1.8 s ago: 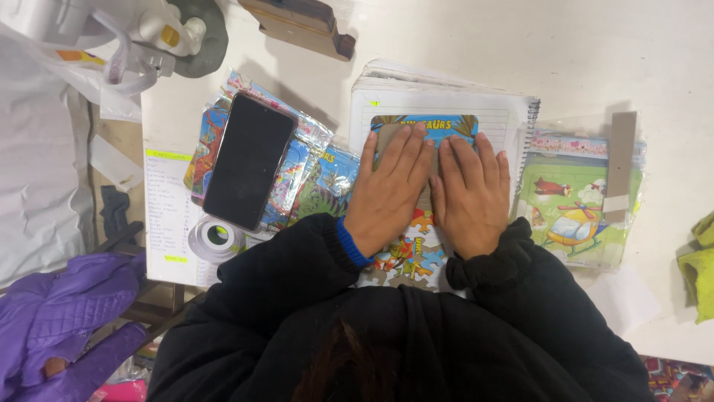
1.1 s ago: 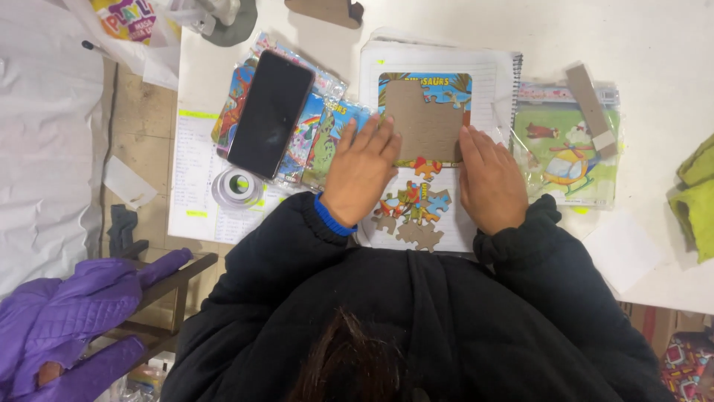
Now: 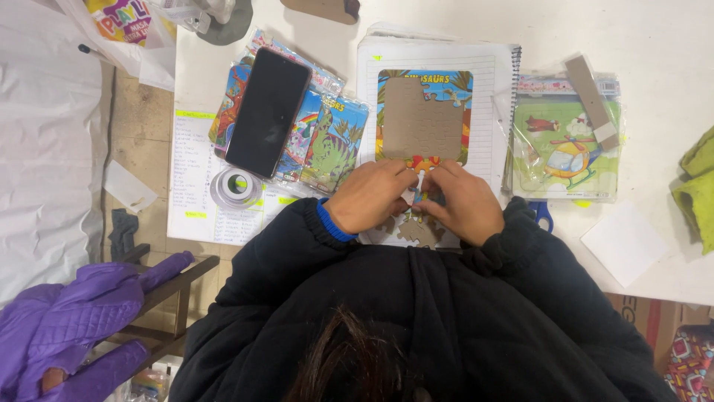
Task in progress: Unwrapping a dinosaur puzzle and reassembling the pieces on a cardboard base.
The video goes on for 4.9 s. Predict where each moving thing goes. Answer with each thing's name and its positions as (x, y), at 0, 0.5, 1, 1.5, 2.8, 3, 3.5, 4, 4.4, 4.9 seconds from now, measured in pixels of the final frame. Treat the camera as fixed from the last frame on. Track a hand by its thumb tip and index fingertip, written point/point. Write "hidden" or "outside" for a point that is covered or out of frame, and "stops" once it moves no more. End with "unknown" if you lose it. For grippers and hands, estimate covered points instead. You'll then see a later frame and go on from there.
blue sky puzzle piece: hidden (413, 205) (423, 188) (409, 79) (414, 73) (415, 71) (416, 75) (417, 80) stops
left hand: (405, 207)/(409, 185) (397, 214)/(396, 201) (422, 192)/(425, 158) (404, 87)/(405, 77) (401, 83)/(403, 78) (402, 84)/(406, 71) (405, 98)/(401, 74) (411, 93)/(417, 70) (401, 120)/(409, 110) (405, 205)/(405, 175)
right hand: (419, 206)/(429, 188) (419, 216)/(422, 193) (431, 189)/(422, 164) (441, 120)/(437, 76) (420, 126)/(426, 83) (420, 123)/(424, 81) (423, 119)/(420, 82) (454, 108)/(442, 82) (457, 165)/(453, 146) (440, 206)/(445, 188)

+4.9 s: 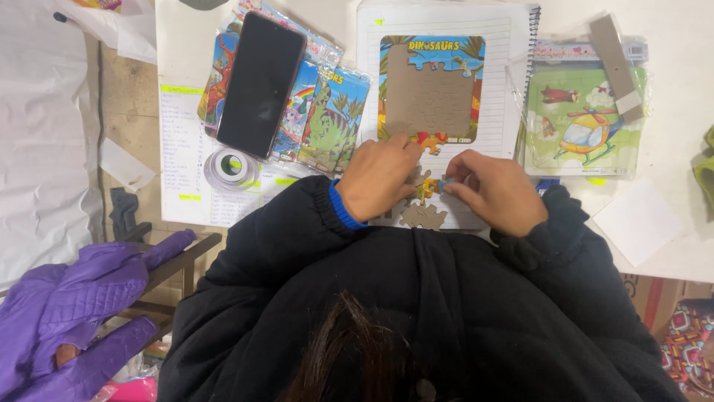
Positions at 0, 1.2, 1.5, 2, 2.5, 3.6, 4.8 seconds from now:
red and green corner puzzle piece: hidden (433, 177) (437, 171) (431, 165) hidden (475, 120) hidden
left hand: (412, 190)/(412, 158) (415, 165)/(426, 137) (419, 174)/(427, 168) (428, 163)/(434, 155) (408, 182)/(403, 166) (414, 150)/(436, 119) (418, 164)/(438, 136)
right hand: (449, 191)/(455, 172) (447, 174)/(443, 157) (448, 176)/(442, 153) (443, 175)/(440, 140) (419, 180)/(425, 151) (484, 126)/(482, 107) (458, 141)/(450, 124)

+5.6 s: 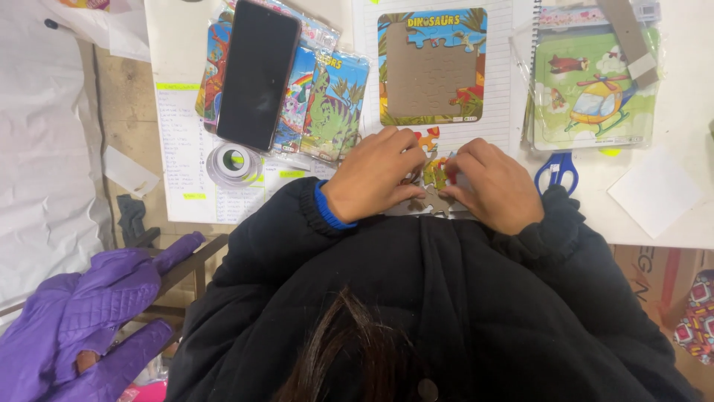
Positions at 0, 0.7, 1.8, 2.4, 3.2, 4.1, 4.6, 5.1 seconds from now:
red dinosaur body puzzle piece: (448, 171) (455, 133) (461, 84) (466, 81) (446, 92) stops
left hand: (420, 197)/(416, 167) (449, 144)/(441, 124) (442, 95)/(434, 95) (438, 114)/(450, 80) (393, 191)/(395, 158) (403, 185)/(409, 141) (396, 183)/(402, 174) (428, 154)/(440, 144)
right hand: (445, 195)/(451, 167) (467, 146)/(463, 128) (466, 123)/(464, 91) (467, 132)/(462, 93) (445, 185)/(441, 133) (450, 161)/(442, 143) (440, 171)/(440, 152) (453, 156)/(445, 130)

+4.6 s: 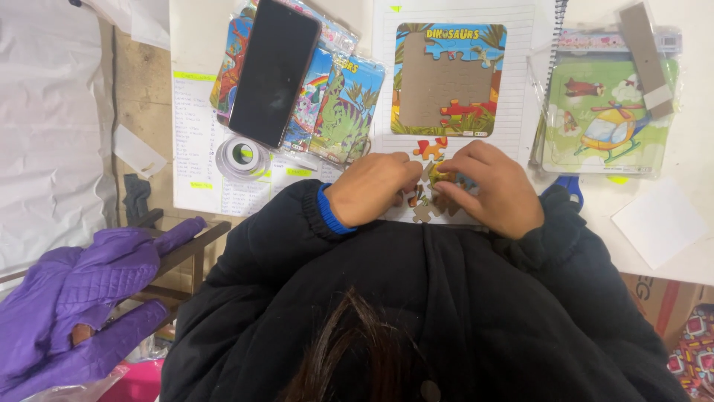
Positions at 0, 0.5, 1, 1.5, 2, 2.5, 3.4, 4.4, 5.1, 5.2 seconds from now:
blue puzzle piece with red dinosaur head: hidden (446, 168) (444, 154) (418, 58) (416, 28) (420, 31) hidden (408, 67) stops
left hand: (398, 194)/(405, 187) (431, 171)/(443, 163) (426, 159)/(440, 149) (401, 57)/(419, 41) (408, 23)/(413, 13) (412, 28)/(414, 14) (417, 85)/(416, 49) (422, 212)/(433, 178) (427, 156)/(430, 143) (419, 144)/(423, 129)
right hand: (441, 187)/(444, 168) (456, 173)/(450, 148) (458, 161)/(453, 139) (455, 87)/(458, 50) (436, 74)/(436, 31) (442, 79)/(438, 39) (427, 94)/(433, 48) (455, 201)/(463, 184) (442, 172)/(439, 157) (433, 162)/(432, 145)

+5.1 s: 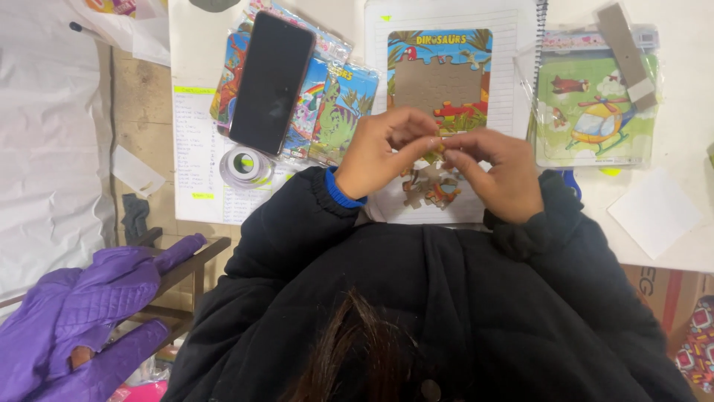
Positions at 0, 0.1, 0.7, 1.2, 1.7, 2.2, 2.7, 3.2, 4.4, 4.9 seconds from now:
yellow dinosaur puzzle piece: (436, 147) (428, 142) (396, 111) (403, 120) (410, 130) (400, 129) stops
blue and orange puzzle piece: hidden hidden hidden hidden hidden hidden (443, 160) (459, 178) hidden hidden
left hand: (432, 143)/(434, 131) (424, 132)/(426, 118) (395, 135)/(395, 75) (391, 137)/(404, 103) (395, 160)/(404, 128) (397, 161)/(400, 140) (402, 158)/(412, 141) (413, 158)/(417, 148) (424, 197)/(419, 183) (430, 197)/(417, 181)
right hand: (447, 159)/(444, 145) (439, 149)/(436, 133) (414, 116)/(405, 105) (424, 135)/(413, 126) (437, 171)/(420, 137) (418, 195)/(419, 170) (444, 162)/(439, 143) (460, 169)/(451, 161) (447, 202)/(453, 183) (443, 186)/(441, 180)

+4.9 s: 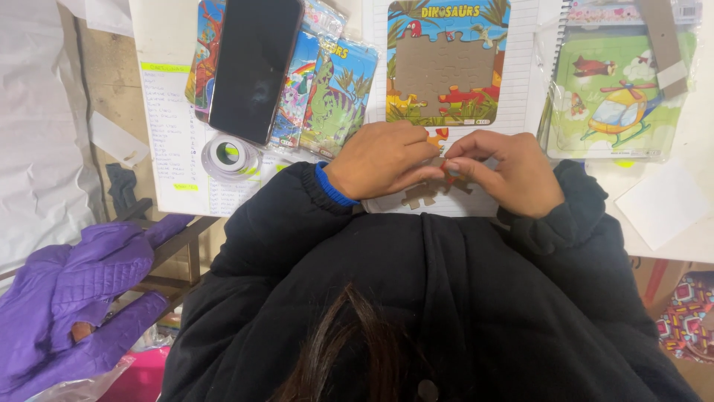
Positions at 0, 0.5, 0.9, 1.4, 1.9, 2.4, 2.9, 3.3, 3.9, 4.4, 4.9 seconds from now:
green and blue puzzle piece: (448, 170) (451, 165) (451, 166) (457, 155) (461, 144) (461, 144) (461, 144) (461, 144) (461, 144) (461, 144) hidden
brown foliage puzzle piece: hidden hidden hidden (459, 180) (444, 179) (450, 173) (472, 129) (483, 131) (476, 109) (445, 92) (400, 75)
left hand: (438, 177)/(424, 158) (433, 162)/(441, 158) (423, 175)/(436, 172) (429, 165)/(442, 149) (424, 199)/(428, 167) (431, 200)/(437, 166) (434, 145)/(437, 142) (439, 161)/(448, 145) (442, 177)/(432, 167) (409, 141)/(409, 126) (404, 145)/(407, 121)
right hand: (452, 165)/(451, 157) (455, 171)/(449, 146) (455, 185)/(449, 140) (475, 163)/(470, 150) (450, 187)/(455, 162) (461, 176)/(455, 169) (487, 145)/(480, 129) (495, 144)/(495, 125) (489, 119)/(486, 100) (455, 103)/(445, 82) (408, 94)/(400, 60)

